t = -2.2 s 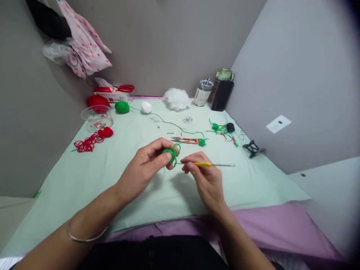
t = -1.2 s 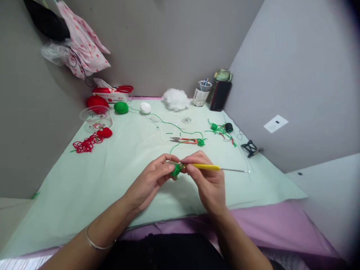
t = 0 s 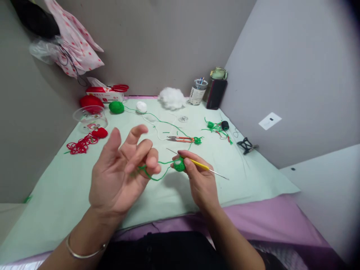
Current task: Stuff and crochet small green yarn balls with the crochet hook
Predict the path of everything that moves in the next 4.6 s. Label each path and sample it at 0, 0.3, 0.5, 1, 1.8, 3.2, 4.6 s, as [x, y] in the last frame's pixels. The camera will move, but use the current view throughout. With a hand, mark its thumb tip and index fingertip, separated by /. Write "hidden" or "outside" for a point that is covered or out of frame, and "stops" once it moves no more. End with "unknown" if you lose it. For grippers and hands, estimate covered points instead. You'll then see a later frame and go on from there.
yellow-handled crochet hook: [197, 164] [203, 165] [198, 164] [194, 167] [208, 173] [214, 182] [213, 167]
small green crocheted ball with working yarn: [179, 164] [182, 163] [180, 162] [177, 164] [175, 170] [173, 176] [177, 180]
left hand: [124, 123]/[146, 135] [175, 171]/[170, 180] [174, 167]/[175, 157] [180, 169]/[176, 142] [180, 176]/[162, 133] [177, 182]/[176, 150] [176, 181]/[178, 151]
right hand: [184, 158]/[178, 152] [188, 158]/[182, 151] [185, 156]/[180, 150] [181, 159]/[175, 151] [186, 167]/[181, 162] [191, 177]/[180, 175] [201, 166]/[192, 166]

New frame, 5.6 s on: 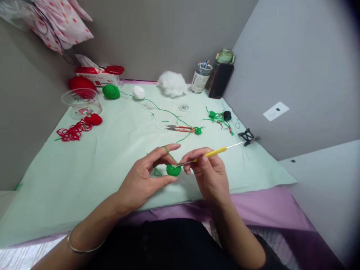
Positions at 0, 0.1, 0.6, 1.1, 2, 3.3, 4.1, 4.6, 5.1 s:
yellow-handled crochet hook: [213, 153] [213, 153] [216, 160] [215, 158] [207, 210] [219, 185] [216, 161] [209, 171] [210, 158]
left hand: [178, 176]/[179, 145] [177, 175]/[179, 146] [174, 176]/[180, 150] [175, 180]/[181, 155] [179, 174]/[174, 147] [175, 170]/[174, 145] [170, 169]/[181, 154] [178, 183]/[179, 153] [174, 178]/[180, 154]
right hand: [200, 155]/[191, 158] [200, 154]/[191, 159] [195, 164]/[184, 166] [197, 165]/[186, 170] [180, 181]/[172, 178] [191, 176]/[187, 168] [199, 162]/[193, 163] [187, 171]/[179, 168] [195, 162]/[186, 164]

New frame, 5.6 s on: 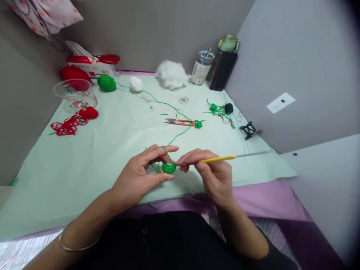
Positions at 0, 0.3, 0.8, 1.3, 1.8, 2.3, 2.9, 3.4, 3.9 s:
yellow-handled crochet hook: [217, 159] [217, 154] [210, 166] [202, 201] [222, 157] [210, 164] [211, 149] [207, 162] [189, 201]
left hand: [173, 173]/[179, 148] [174, 173]/[180, 149] [173, 174]/[179, 152] [177, 169]/[178, 146] [173, 174]/[177, 148] [179, 173]/[176, 143] [177, 177]/[182, 153] [173, 180]/[182, 160] [172, 161]/[174, 146]
right hand: [194, 163]/[183, 163] [196, 157]/[186, 160] [186, 170]/[176, 170] [180, 175]/[173, 170] [205, 157]/[197, 157] [189, 161]/[180, 158] [199, 154]/[189, 160] [187, 170]/[177, 174] [178, 175]/[167, 174]

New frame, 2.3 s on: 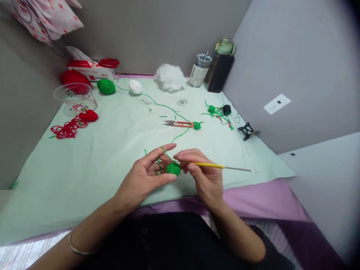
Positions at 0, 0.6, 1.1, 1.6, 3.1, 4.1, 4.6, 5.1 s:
yellow-handled crochet hook: [208, 165] [208, 150] [205, 163] [188, 203] [207, 179] [206, 154] [204, 165] [205, 167]
small green crocheted ball with working yarn: [173, 169] [170, 173] [169, 176] [172, 166] [176, 173] [170, 175] [170, 178] [173, 169]
left hand: [177, 175]/[175, 145] [176, 179]/[181, 155] [172, 181]/[181, 161] [170, 162]/[172, 147] [175, 171]/[180, 153] [179, 183]/[181, 157] [178, 184]/[181, 163] [174, 167]/[177, 154]
right hand: [187, 162]/[179, 159] [197, 155]/[187, 161] [186, 171]/[176, 175] [177, 176]/[166, 176] [182, 170]/[176, 163] [193, 159]/[185, 162] [185, 171]/[176, 174] unknown

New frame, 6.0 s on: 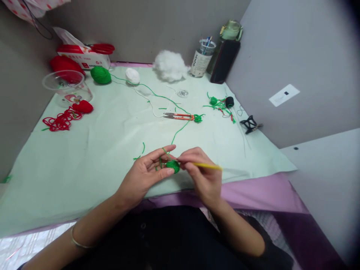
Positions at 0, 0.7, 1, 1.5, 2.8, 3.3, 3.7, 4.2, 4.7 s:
yellow-handled crochet hook: [207, 166] [213, 153] [207, 159] [205, 149] [196, 201] [214, 171] [210, 154] [210, 171] [218, 153]
left hand: [176, 169]/[176, 147] [171, 168]/[177, 154] [175, 172]/[177, 150] [176, 173]/[181, 152] [176, 165]/[175, 151] [173, 168]/[173, 146] [172, 174]/[179, 153] [177, 168]/[178, 145] [170, 162]/[176, 150]
right hand: [184, 162]/[176, 160] [196, 157]/[187, 158] [187, 160]/[180, 158] [191, 153]/[185, 157] [176, 175]/[168, 173] [189, 168]/[180, 163] [194, 157]/[188, 159] [184, 163]/[178, 161] [204, 152]/[196, 153]

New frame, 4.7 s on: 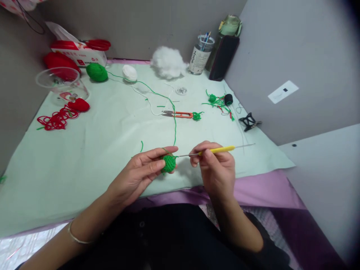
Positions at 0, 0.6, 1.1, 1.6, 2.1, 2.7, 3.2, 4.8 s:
yellow-handled crochet hook: [218, 150] [207, 148] [208, 155] [191, 195] [219, 156] [204, 186] [218, 151] [197, 204]
small green crocheted ball with working yarn: [169, 163] [170, 167] [169, 167] [174, 160] [169, 168] [177, 167] [170, 169] [175, 165]
left hand: [169, 160]/[175, 148] [178, 175]/[179, 147] [177, 174]/[181, 150] [173, 156]/[180, 147] [173, 172]/[178, 145] [181, 169]/[176, 144] [174, 171]/[180, 149] [178, 167]/[175, 145]
right hand: [203, 150]/[195, 151] [191, 153]/[181, 154] [187, 160]/[179, 163] [179, 169]/[167, 167] [198, 159]/[189, 158] [181, 168]/[176, 162] [203, 154]/[197, 156] [180, 177]/[174, 174]

